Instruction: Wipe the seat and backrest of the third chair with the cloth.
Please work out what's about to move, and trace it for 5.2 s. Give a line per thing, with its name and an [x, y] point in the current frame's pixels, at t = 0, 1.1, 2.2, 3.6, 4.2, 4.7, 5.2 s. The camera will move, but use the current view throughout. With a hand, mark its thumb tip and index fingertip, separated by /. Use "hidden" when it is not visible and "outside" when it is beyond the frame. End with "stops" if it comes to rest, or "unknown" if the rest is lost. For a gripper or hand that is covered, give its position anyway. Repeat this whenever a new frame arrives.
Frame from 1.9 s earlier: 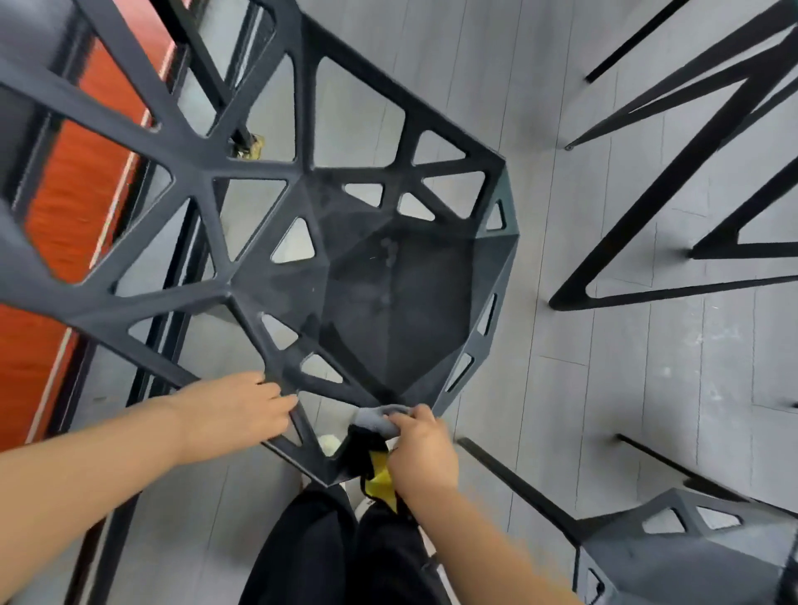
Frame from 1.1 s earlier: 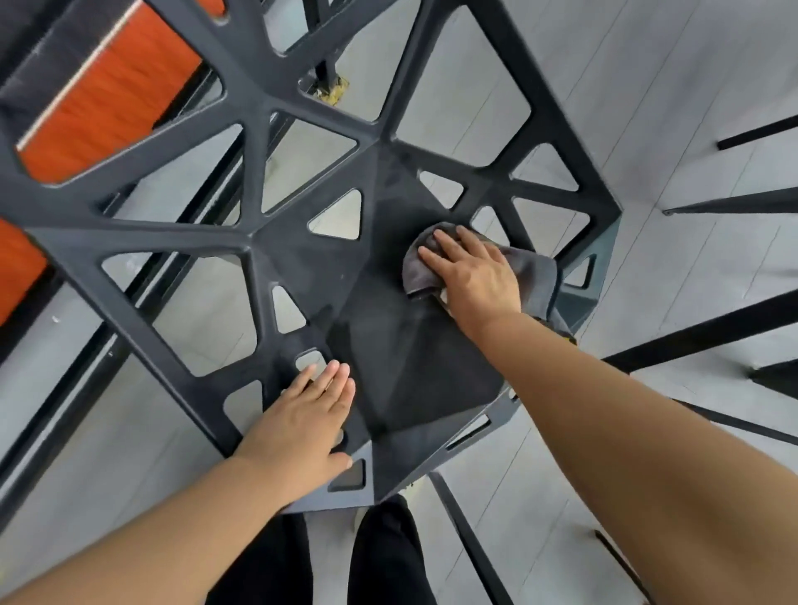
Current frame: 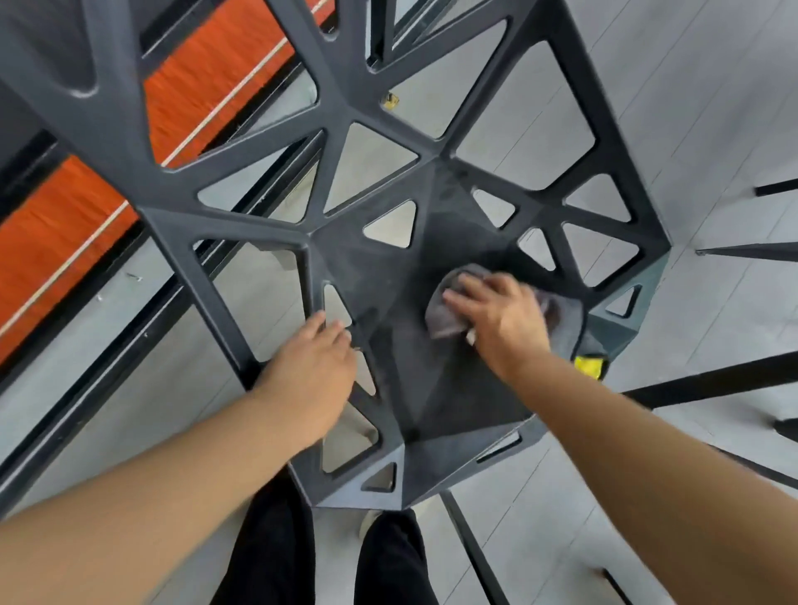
gray and yellow cloth: [511, 318] [427, 324] [465, 204] [474, 257] [564, 239] [535, 203] [377, 246]
left hand: [349, 376]/[361, 334] [288, 385]/[295, 389] [263, 397]/[286, 392] [271, 369]/[290, 386] [265, 386]/[289, 384] [268, 376]/[291, 386] [288, 383]/[296, 389]
right hand: [473, 325]/[452, 298] [354, 327]/[337, 316] [429, 196]/[419, 175] [437, 270]/[421, 261] [552, 254]/[538, 233] [501, 208]/[491, 190] [323, 256]/[319, 231]

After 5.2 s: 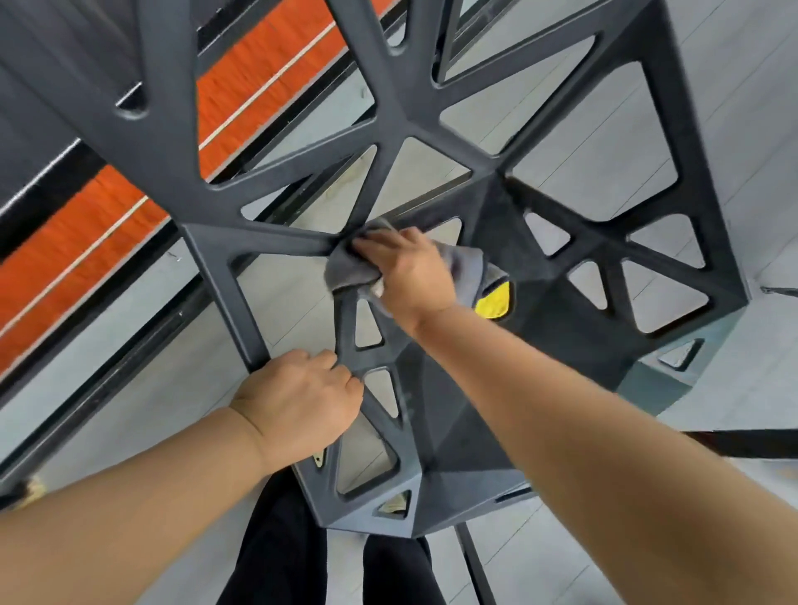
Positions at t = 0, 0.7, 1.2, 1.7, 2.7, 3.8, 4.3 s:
gray and yellow cloth: [418, 268] [471, 353] [420, 411] [351, 432] [278, 275] [157, 365] [94, 342]
left hand: [314, 402]/[321, 413] [337, 399]/[325, 418] [249, 309]/[177, 249] [243, 278]/[188, 232] unknown
right hand: [361, 274]/[360, 245] [402, 378]/[392, 360] [357, 408]/[332, 380] [320, 409]/[313, 359] [267, 265]/[245, 245] [163, 381]/[124, 336] [87, 311]/[167, 246]

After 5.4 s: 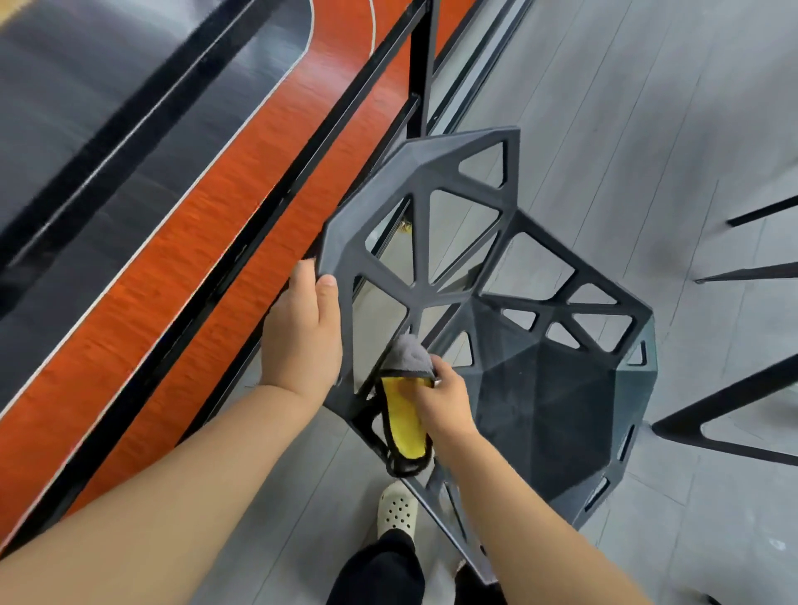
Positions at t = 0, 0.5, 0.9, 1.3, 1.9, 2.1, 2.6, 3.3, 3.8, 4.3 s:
gray and yellow cloth: [407, 399] [632, 481] [766, 551] outside outside [488, 584] [331, 320] [353, 247] [430, 109] [501, 88]
left hand: [326, 273]/[329, 278] [621, 509]/[530, 368] [636, 496]/[694, 434] [592, 500]/[616, 460] outside/[750, 409] [510, 423]/[463, 352] [188, 302]/[219, 307] [237, 265]/[267, 268] [335, 225]/[338, 232] [336, 159]/[349, 183]
right hand: [401, 385]/[402, 363] [649, 442]/[576, 403] outside/[754, 436] outside outside [640, 523]/[519, 433] [218, 386]/[271, 329] [307, 281]/[297, 206] [377, 113]/[365, 105] [465, 67]/[452, 52]

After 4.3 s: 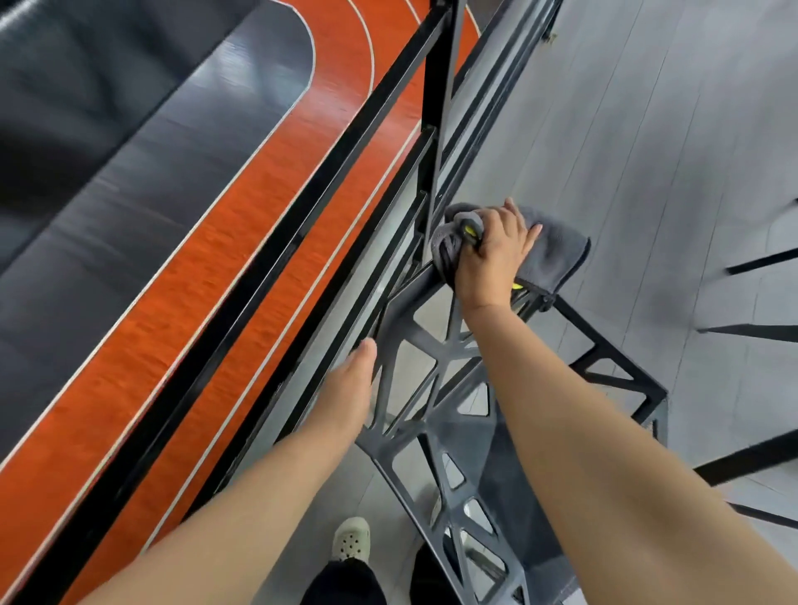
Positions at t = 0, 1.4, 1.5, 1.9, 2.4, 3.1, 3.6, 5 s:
gray and yellow cloth: [509, 252] [519, 263] [486, 269] [464, 333] [471, 299] [453, 343] [423, 367] [396, 470]
left hand: [366, 336]/[375, 336] [417, 266]/[417, 298] [418, 266]/[418, 299] [416, 265]/[417, 296] [417, 269]/[406, 303] [403, 262]/[407, 291] [406, 266]/[417, 275] [410, 280]/[411, 296]
right hand: [476, 236]/[463, 218] [517, 273]/[529, 252] [483, 286]/[496, 259] [441, 350]/[455, 326] [460, 312]/[469, 281] [461, 371]/[454, 346] [425, 377]/[439, 343] [393, 481]/[376, 466]

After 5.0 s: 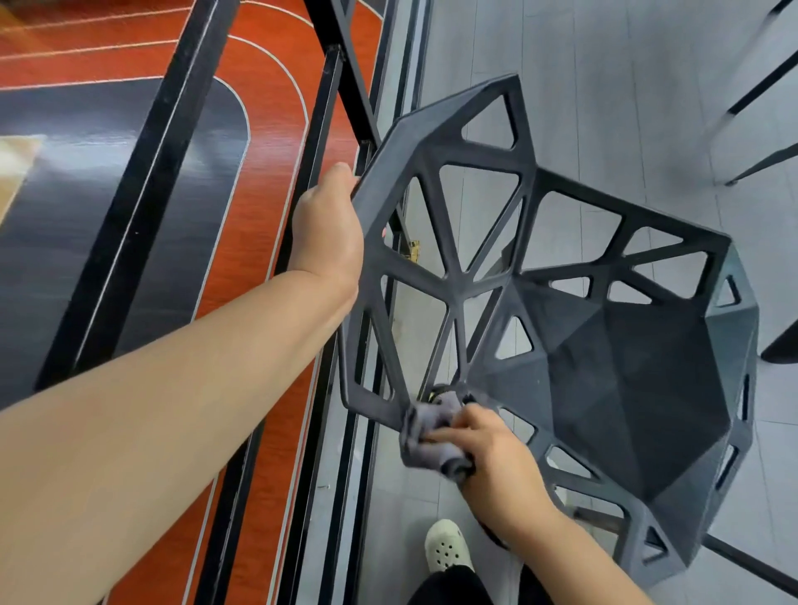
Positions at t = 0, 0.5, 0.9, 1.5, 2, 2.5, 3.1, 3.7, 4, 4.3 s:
gray and yellow cloth: [443, 437] [394, 397] [427, 444] [403, 419] [486, 473] [431, 419] [437, 357] [463, 292] [525, 190] [533, 196]
left hand: [354, 178]/[369, 209] [355, 177]/[360, 197] [355, 193]/[344, 221] [359, 199]/[333, 207] [362, 199]/[355, 211] [397, 196]/[357, 123] [394, 196]/[364, 127] [400, 202]/[360, 127] [400, 208]/[363, 137] [399, 205]/[358, 142]
right hand: [445, 450]/[417, 440] [396, 406]/[367, 355] [439, 460]/[418, 460] [379, 429]/[385, 383] [511, 484]/[479, 437] [441, 411]/[420, 387] [451, 372]/[437, 329] [477, 295]/[466, 276] [549, 189]/[537, 164] [547, 194]/[551, 171]

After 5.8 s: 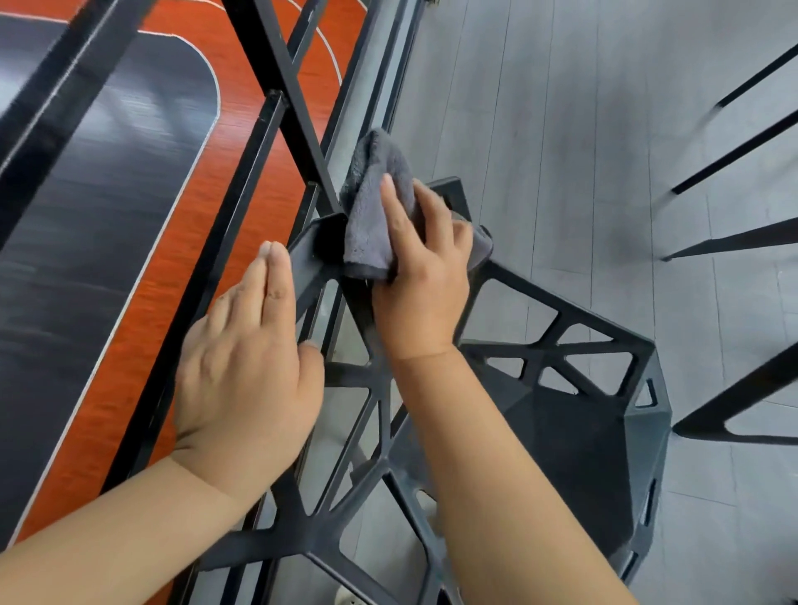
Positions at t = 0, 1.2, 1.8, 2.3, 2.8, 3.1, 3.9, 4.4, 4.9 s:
gray and yellow cloth: [399, 218] [450, 374] [462, 323] [415, 452] outside [542, 538] [533, 471] [521, 431] [535, 375]
left hand: [299, 349]/[267, 256] [328, 370]/[310, 300] [331, 369]/[315, 303] [334, 374]/[316, 301] [368, 427]/[368, 379] [445, 579]/[430, 539] [438, 590]/[408, 586] [432, 591]/outside [427, 599]/outside
right hand: [395, 238]/[382, 178] [457, 382]/[454, 370] [461, 349]/[467, 305] [415, 469]/[404, 439] [604, 600]/[561, 571] [510, 587]/[491, 522] [483, 498]/[475, 453] [463, 433]/[468, 390] [528, 397]/[496, 360]

